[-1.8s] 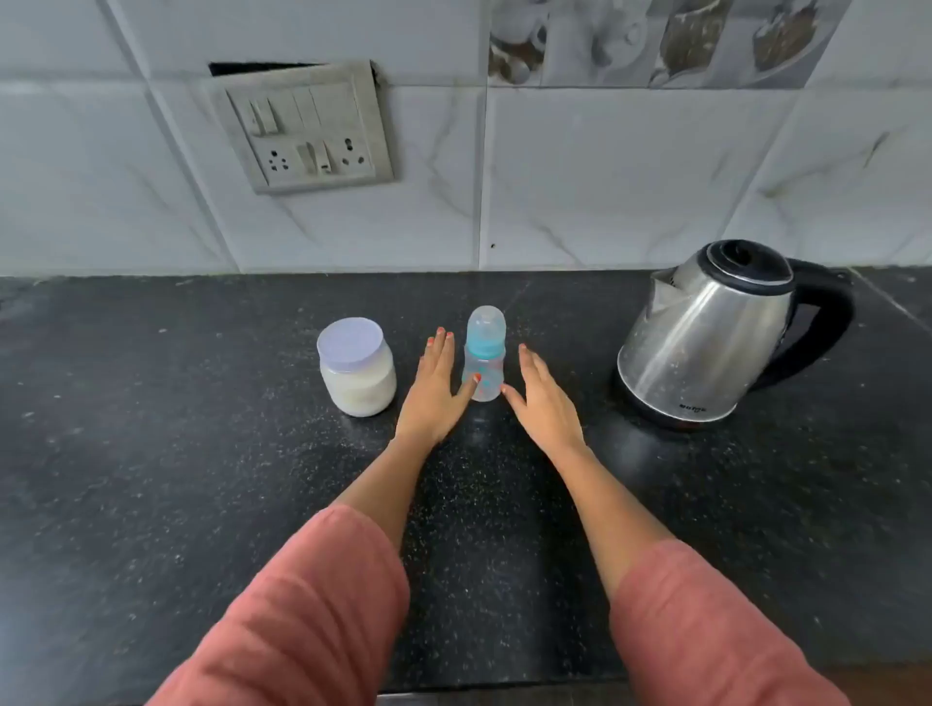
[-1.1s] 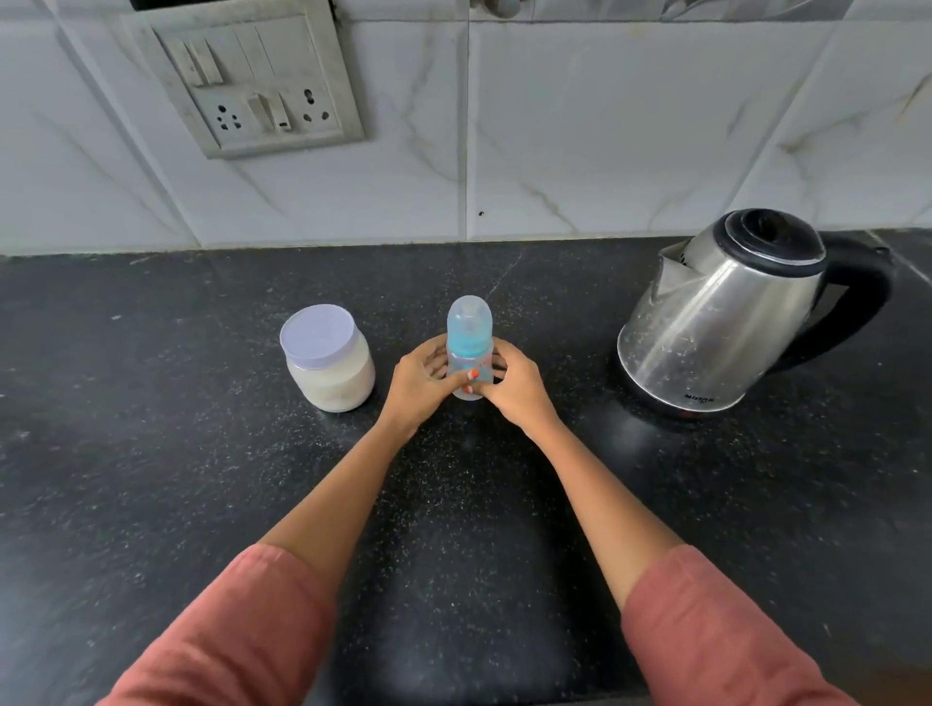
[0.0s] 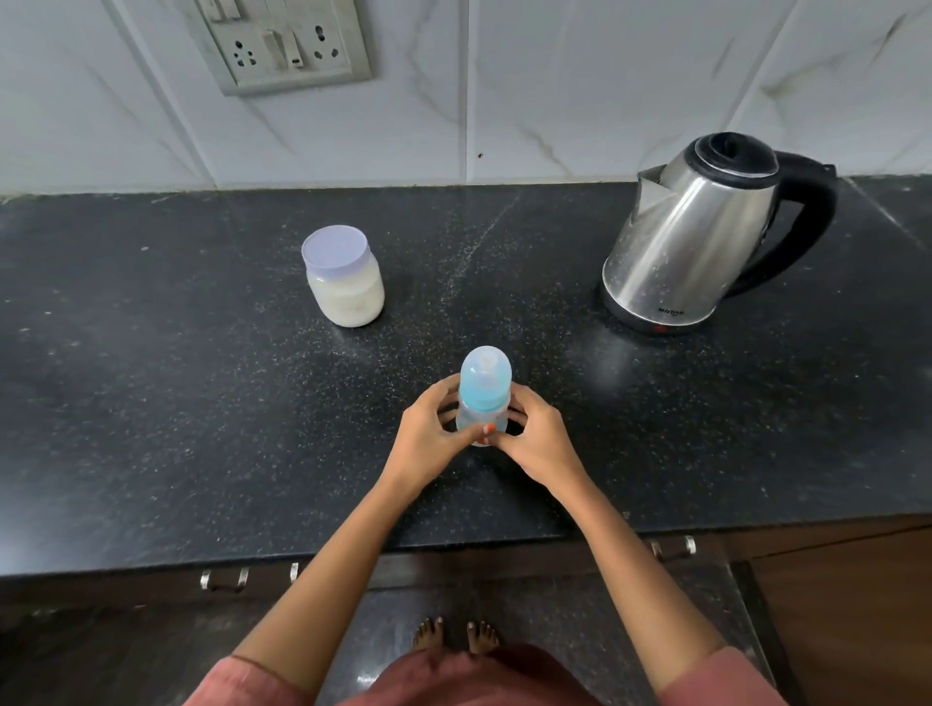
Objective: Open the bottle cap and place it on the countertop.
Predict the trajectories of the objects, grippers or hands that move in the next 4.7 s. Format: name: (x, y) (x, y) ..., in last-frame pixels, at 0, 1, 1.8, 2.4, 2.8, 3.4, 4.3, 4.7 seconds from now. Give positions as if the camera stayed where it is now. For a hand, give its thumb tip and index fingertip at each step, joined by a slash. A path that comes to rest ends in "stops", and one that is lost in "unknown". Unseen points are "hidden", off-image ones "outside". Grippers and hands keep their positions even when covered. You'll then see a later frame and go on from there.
blue bottle cap with clear dome: (485, 380) (477, 383) (487, 379) (483, 379) (484, 379) (484, 378) (551, 346) (618, 408)
left hand: (490, 426)/(470, 374) (502, 425)/(493, 384) (499, 431)/(488, 378) stops
right hand: (477, 434)/(490, 381) (473, 401)/(465, 356) (480, 385)/(467, 358) (473, 381)/(467, 345) (447, 372)/(471, 327) (459, 370)/(480, 331) (541, 355)/(549, 307) (610, 420)/(613, 378)

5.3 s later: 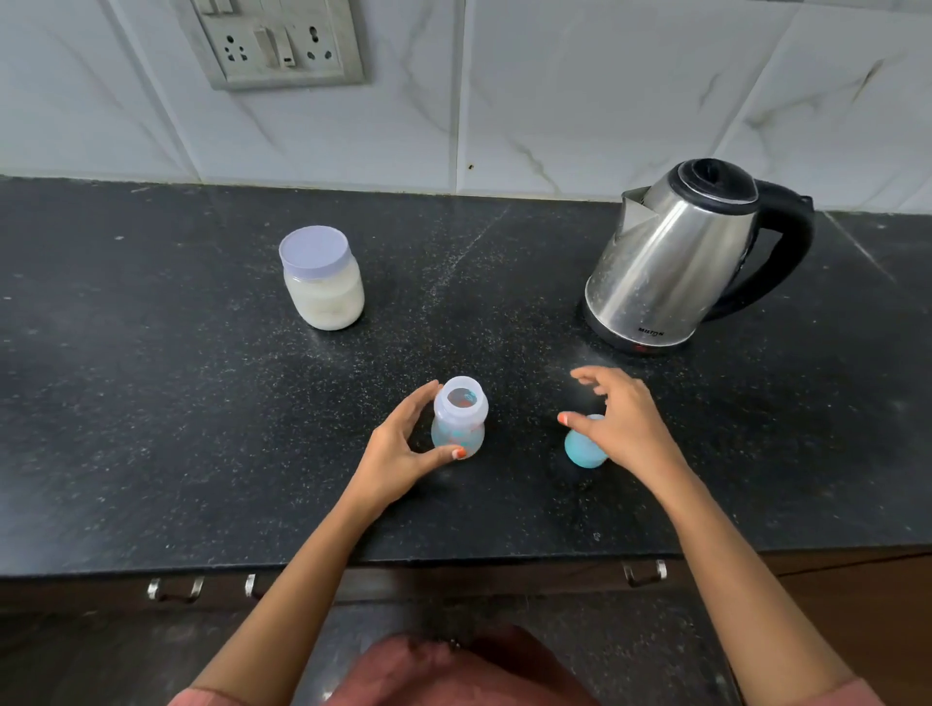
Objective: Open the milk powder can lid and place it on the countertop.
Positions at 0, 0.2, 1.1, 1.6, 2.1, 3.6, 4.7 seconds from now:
clear jar of milk powder: (325, 290) (325, 290) (321, 290) (308, 332) (295, 402) (300, 407) (294, 412)
lavender jar lid: (313, 249) (313, 249) (313, 248) (299, 286) (287, 358) (289, 375) (281, 382)
left hand: (465, 453)/(442, 383) (432, 432)/(409, 364) (335, 311)/(301, 255) (322, 361)/(294, 285) (313, 434)/(284, 344) (343, 436)/(306, 349) (341, 440)/(316, 359)
right hand: (558, 414)/(568, 370) (516, 362)/(515, 337) (326, 296)/(339, 241) (312, 338)/(328, 272) (307, 420)/(328, 340) (286, 415)/(283, 341) (304, 419)/(259, 375)

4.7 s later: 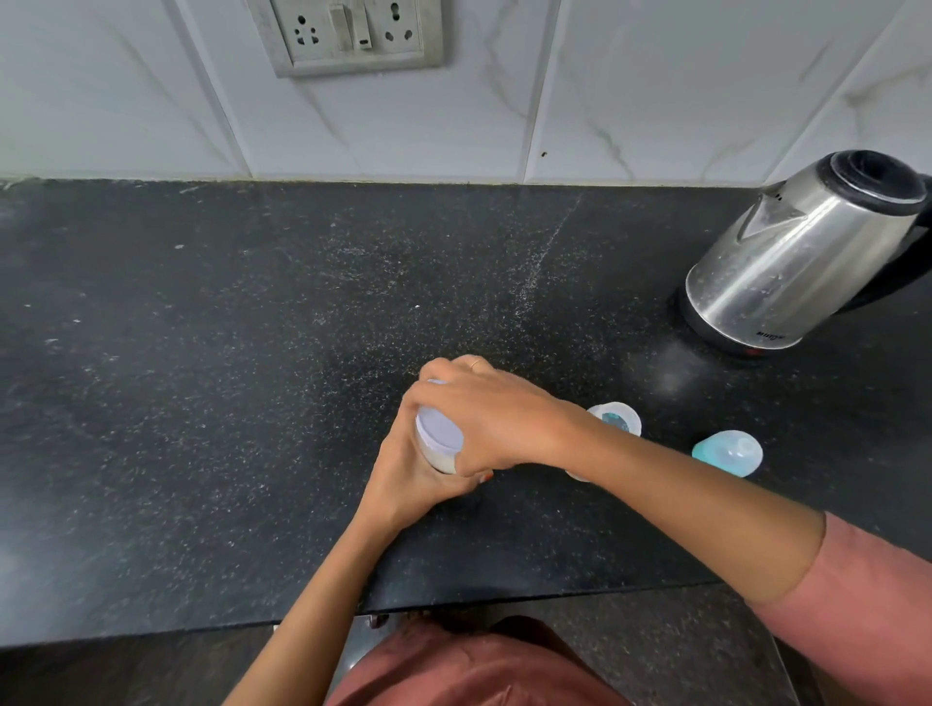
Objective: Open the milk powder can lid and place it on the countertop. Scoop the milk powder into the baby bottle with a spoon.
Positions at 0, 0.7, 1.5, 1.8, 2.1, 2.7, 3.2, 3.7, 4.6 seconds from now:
clear jar of milk powder: (444, 450) (454, 450) (455, 447) (460, 426) stops
lavender jar lid: (446, 424) (444, 414) (447, 415) (456, 341) (445, 324) (440, 341) stops
right hand: (464, 460)/(404, 411) (423, 444)/(395, 399) (450, 446)/(405, 370) (449, 378)/(419, 307) (433, 351)/(425, 293) (430, 368)/(423, 304) (478, 388)/(466, 391) (481, 391)/(465, 397) (476, 392)/(471, 388)

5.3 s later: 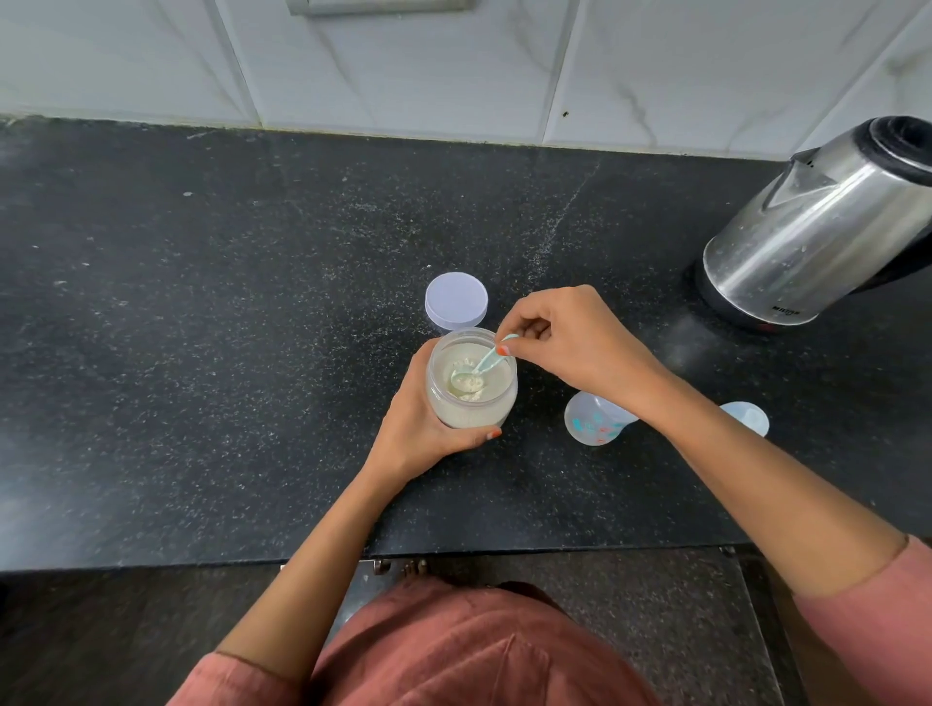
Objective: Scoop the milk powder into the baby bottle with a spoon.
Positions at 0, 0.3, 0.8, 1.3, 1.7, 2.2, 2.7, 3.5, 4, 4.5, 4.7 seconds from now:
small light-blue scoop: (482, 364) (482, 375) (483, 380) (474, 384) (473, 384) (472, 383) (477, 382) (496, 353) (497, 349) (498, 342) (499, 342)
left hand: (505, 426)/(467, 330) (505, 426)/(467, 331) (505, 427)/(464, 331) (503, 428)/(464, 332) (504, 428)/(465, 331) (503, 428)/(466, 332) (503, 428)/(465, 333) (504, 429)/(469, 332) (502, 428)/(470, 334) (480, 421)/(430, 343) (462, 420)/(437, 393)
right hand: (497, 346)/(492, 342) (491, 353)/(487, 356) (488, 360)/(480, 356) (471, 364)/(469, 365) (467, 365)/(463, 367) (469, 364)/(467, 369) (479, 361)/(478, 364) (530, 336)/(527, 331) (533, 335)/(528, 330) stops

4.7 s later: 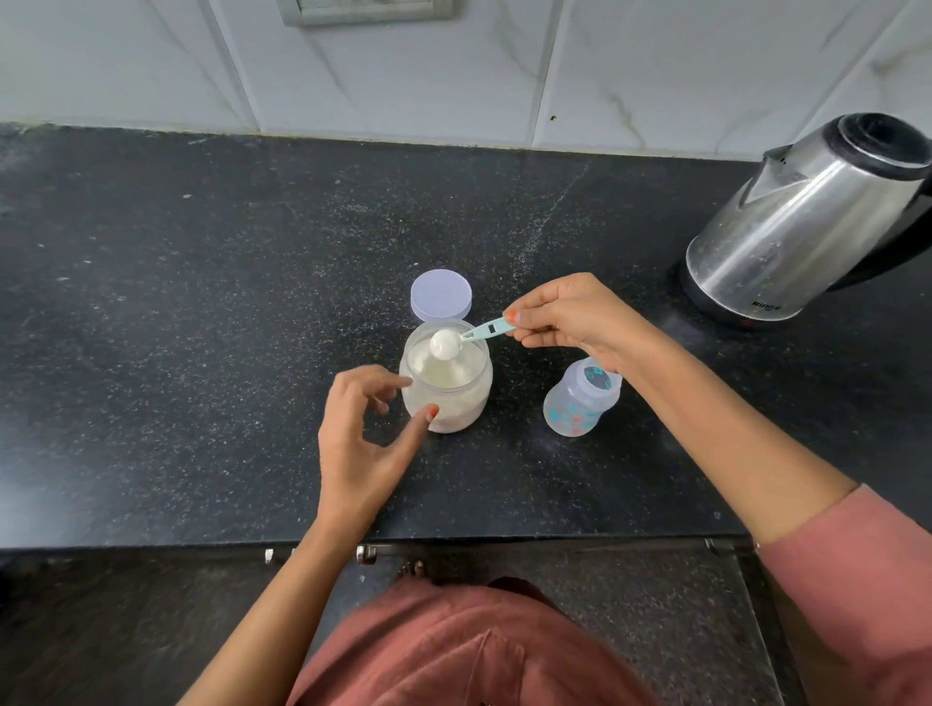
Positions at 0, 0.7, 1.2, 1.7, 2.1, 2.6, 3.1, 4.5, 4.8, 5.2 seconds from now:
clear baby bottle: (581, 397) (581, 397) (574, 407) (506, 451) (379, 407) (383, 373) (395, 362) (403, 359) stops
small light-blue scoop: (476, 333) (479, 325) (478, 329) (475, 339) (477, 332) (476, 306) (459, 309) (458, 309) (467, 296) (462, 307)
left hand: (432, 405)/(408, 378) (598, 425)/(559, 352) (599, 437)/(582, 374) (543, 487)/(516, 404) (427, 436)/(383, 363) (420, 398)/(387, 339) (427, 379)/(403, 331) (433, 369)/(414, 333) (437, 368)/(417, 335) (438, 367)/(407, 321)
right hand: (509, 321)/(503, 315) (509, 307)/(505, 305) (507, 314)/(503, 310) (506, 325)/(503, 321) (513, 324)/(512, 318) (524, 299)/(520, 291) (499, 304)/(496, 295) (501, 325)/(496, 310) (510, 314)/(505, 301) (502, 329)/(497, 317)

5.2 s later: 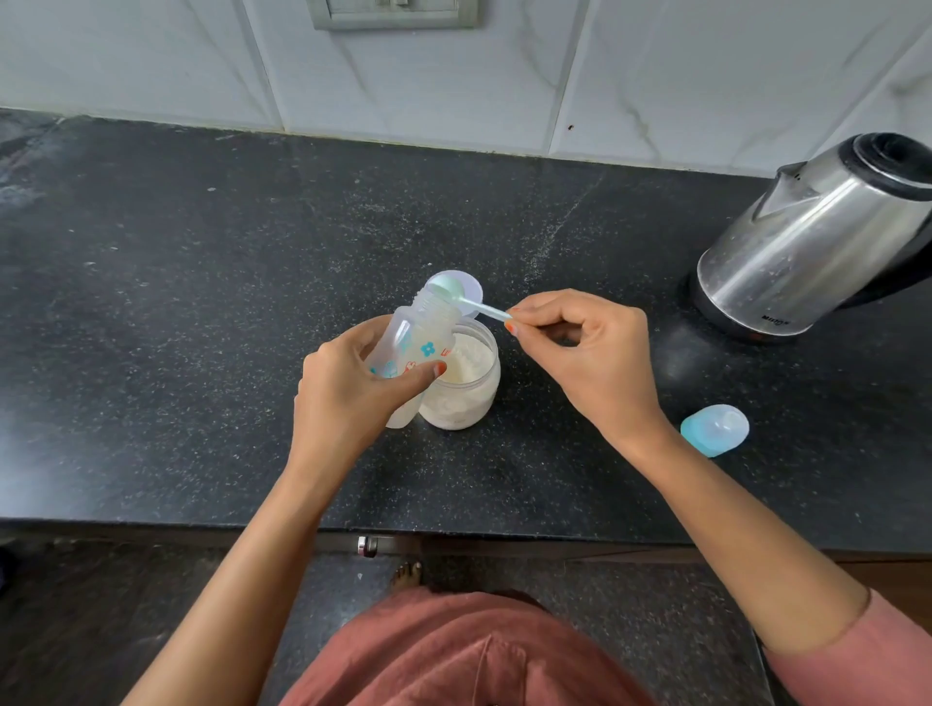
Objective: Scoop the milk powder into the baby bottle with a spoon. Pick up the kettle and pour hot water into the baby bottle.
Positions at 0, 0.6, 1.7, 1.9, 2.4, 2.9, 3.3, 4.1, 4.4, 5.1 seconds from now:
clear baby bottle: (414, 346) (407, 356) (376, 392) (380, 398) (386, 409) (386, 414) (442, 428) (672, 335) (710, 291) (701, 268)
small light-blue scoop: (475, 304) (474, 307) (454, 350) (454, 350) (455, 348) (456, 364) stops
steel electric kettle: (813, 239) (813, 239) (813, 239) (813, 239) (813, 239) (813, 239) (813, 239) (813, 239) (813, 239) (838, 235)
left hand: (448, 362)/(420, 316) (440, 369)/(407, 322) (407, 426)/(365, 364) (411, 436)/(370, 368) (408, 452)/(379, 380) (407, 459)/(384, 384) (464, 479)/(440, 396) (681, 371)/(671, 308) (727, 323)/(707, 262) (707, 300)/(700, 240)
right hand: (513, 327)/(508, 316) (511, 327)/(508, 317) (474, 350)/(470, 350) (475, 354)/(471, 351) (479, 339)/(479, 340) (477, 348)/(474, 334) (519, 324)/(502, 319) (889, 221)/(894, 202) outside outside

